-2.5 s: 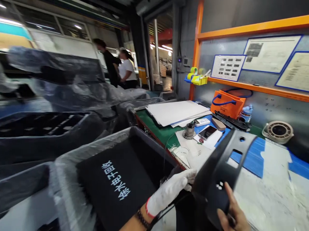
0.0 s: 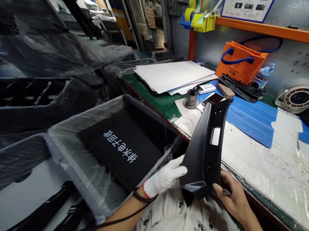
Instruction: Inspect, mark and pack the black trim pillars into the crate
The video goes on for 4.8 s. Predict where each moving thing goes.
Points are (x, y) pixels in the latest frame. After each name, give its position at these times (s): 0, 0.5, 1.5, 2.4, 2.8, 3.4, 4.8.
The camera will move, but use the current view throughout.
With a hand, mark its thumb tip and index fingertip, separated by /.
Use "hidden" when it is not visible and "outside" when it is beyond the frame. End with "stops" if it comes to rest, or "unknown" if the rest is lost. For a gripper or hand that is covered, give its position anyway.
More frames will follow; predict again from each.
black trim pillar: (205, 148) (206, 156) (187, 187) (191, 190) (190, 171) (192, 169) (165, 145)
small trimming knife: (226, 191) (226, 205) (210, 193) (210, 179) (220, 164) (210, 153) (212, 127)
left hand: (190, 170)/(198, 158) (191, 175)/(199, 164) (198, 177)/(199, 181) (206, 197)/(203, 200) (187, 167)/(190, 172) (175, 161)/(173, 172) (150, 140)/(149, 142)
right hand: (216, 183)/(213, 178) (214, 192)/(219, 199) (210, 200)/(208, 190) (213, 180)/(217, 192) (219, 171)/(215, 171) (213, 159)/(208, 147) (200, 119)/(202, 116)

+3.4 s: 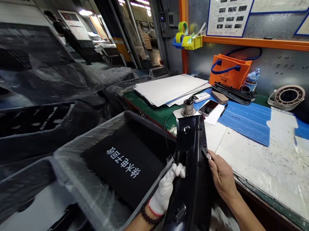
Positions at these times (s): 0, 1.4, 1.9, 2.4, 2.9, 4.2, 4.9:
black trim pillar: (192, 173) (166, 154) (149, 148) (148, 155) (154, 160) (170, 172) (171, 172)
small trimming knife: (208, 156) (207, 131) (192, 113) (216, 157) (212, 170) (201, 179) (194, 176)
black marker pen: (191, 99) (191, 99) (195, 100) (213, 155) (216, 164) (215, 173) (211, 171)
left hand: (176, 167)/(175, 178) (152, 151)/(151, 152) (134, 147)/(133, 148) (131, 143)/(136, 149) (138, 147)/(142, 152) (163, 156)/(168, 159) (166, 158)/(170, 160)
right hand: (211, 161)/(206, 150) (195, 125)/(198, 122) (182, 99)/(189, 100) (199, 156)/(199, 156) (200, 163)/(199, 167) (185, 174)/(191, 174) (183, 167)/(180, 169)

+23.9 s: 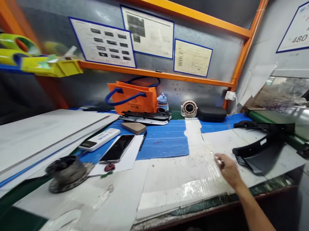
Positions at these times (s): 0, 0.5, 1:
black trim pillar: (258, 151) (258, 153) (139, 219)
small trimming knife: (220, 162) (269, 172) (184, 217)
right hand: (219, 158)/(218, 156) (257, 160)/(269, 168) (163, 229)/(168, 228)

